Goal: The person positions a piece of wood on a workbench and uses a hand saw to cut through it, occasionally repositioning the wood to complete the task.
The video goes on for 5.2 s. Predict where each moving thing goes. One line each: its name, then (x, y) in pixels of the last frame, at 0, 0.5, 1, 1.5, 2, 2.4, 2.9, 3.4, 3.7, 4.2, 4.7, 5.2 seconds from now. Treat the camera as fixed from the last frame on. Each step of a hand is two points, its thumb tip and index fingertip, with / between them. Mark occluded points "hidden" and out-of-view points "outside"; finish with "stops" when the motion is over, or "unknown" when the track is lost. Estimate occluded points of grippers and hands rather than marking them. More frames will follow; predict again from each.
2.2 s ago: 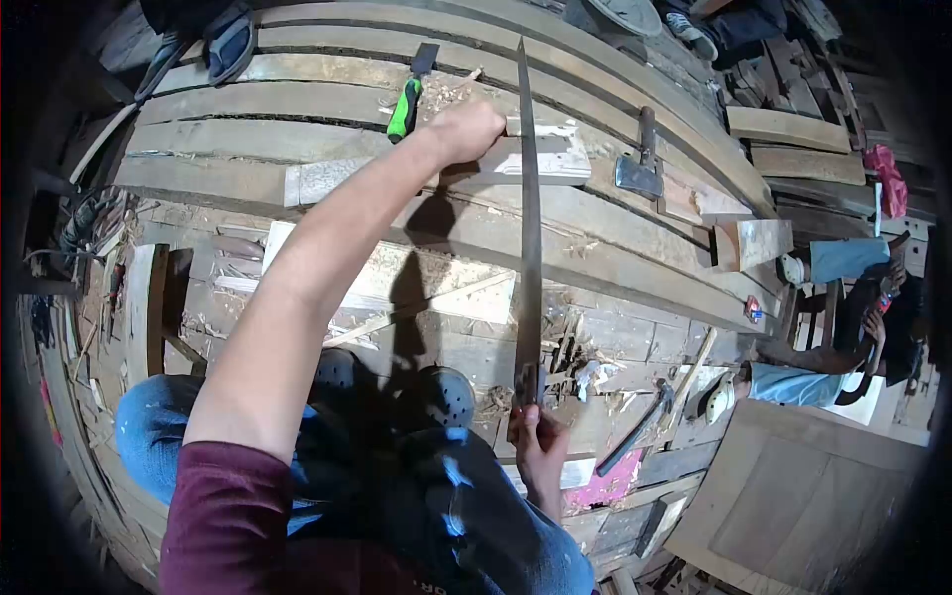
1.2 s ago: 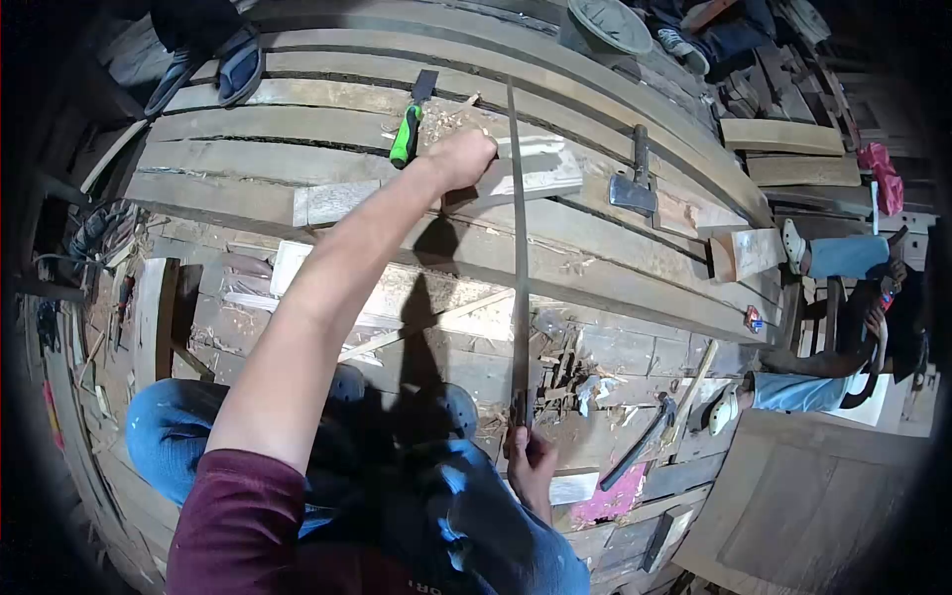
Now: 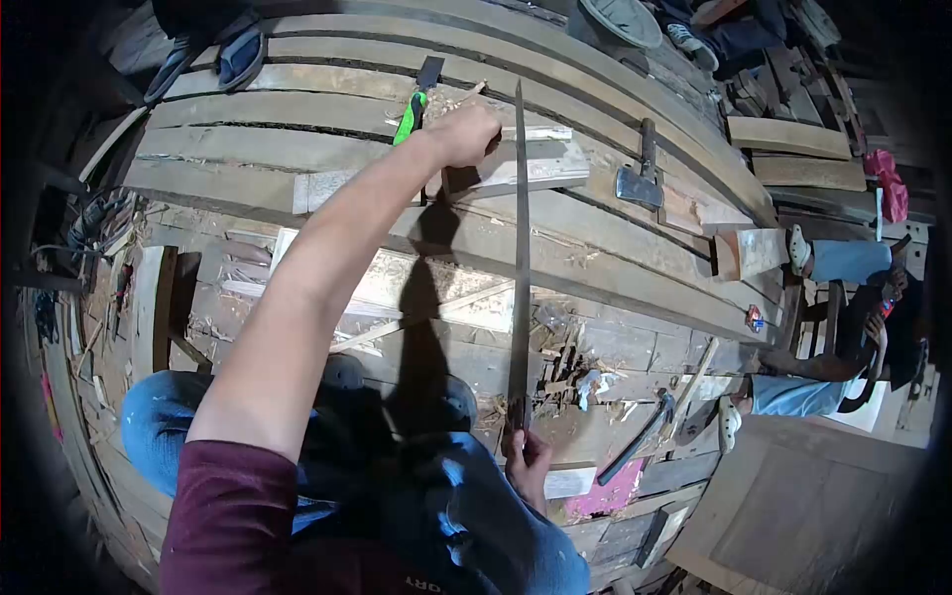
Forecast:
hand saw with reddish-brown handle: (522, 290) (519, 283) (516, 240) (516, 178) (520, 184) (536, 148) (525, 163) (522, 192) (533, 202) (536, 208) (542, 221) (542, 227)
left hand: (477, 146)/(484, 142) (467, 142)/(474, 140) (462, 146)/(467, 145) (462, 143)/(464, 146) (462, 143)/(467, 139) (471, 145)/(464, 145) (475, 139)/(470, 137) (474, 137)/(474, 126) (493, 144)/(491, 137) stops
right hand: (514, 430)/(507, 446) (511, 427)/(505, 446) (505, 377)/(494, 393) (516, 308)/(504, 340) (523, 311)/(508, 349) (533, 273)/(537, 239) (510, 278)/(518, 299) (500, 343)/(511, 368) (504, 365)/(516, 386) (510, 359)/(517, 374) (525, 372)/(533, 386) (518, 379)/(527, 395)

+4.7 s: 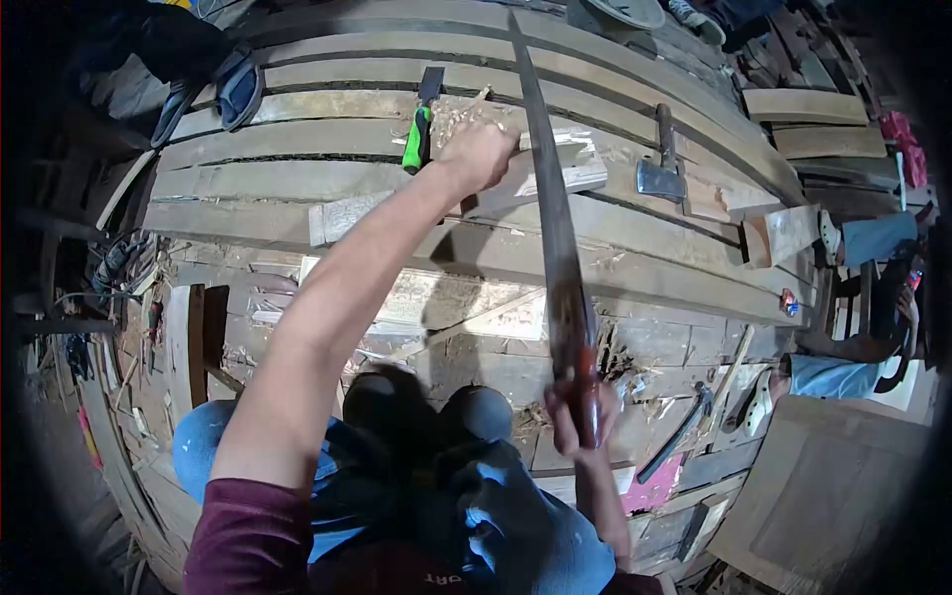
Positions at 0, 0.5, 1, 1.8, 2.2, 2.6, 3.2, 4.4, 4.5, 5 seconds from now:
hand saw with reddish-brown handle: (558, 238) (557, 245) (550, 239) (551, 259) (557, 227) (554, 196) (548, 198) (549, 178) (548, 222) (549, 187)
right hand: (549, 394)/(558, 407) (542, 403)/(552, 417) (539, 384)/(557, 406) (535, 409)/(548, 434) (539, 365)/(555, 390) (535, 351)/(551, 379) (520, 355)/(531, 369) (527, 341)/(540, 363) (528, 375)/(539, 398) (527, 348)/(541, 365)

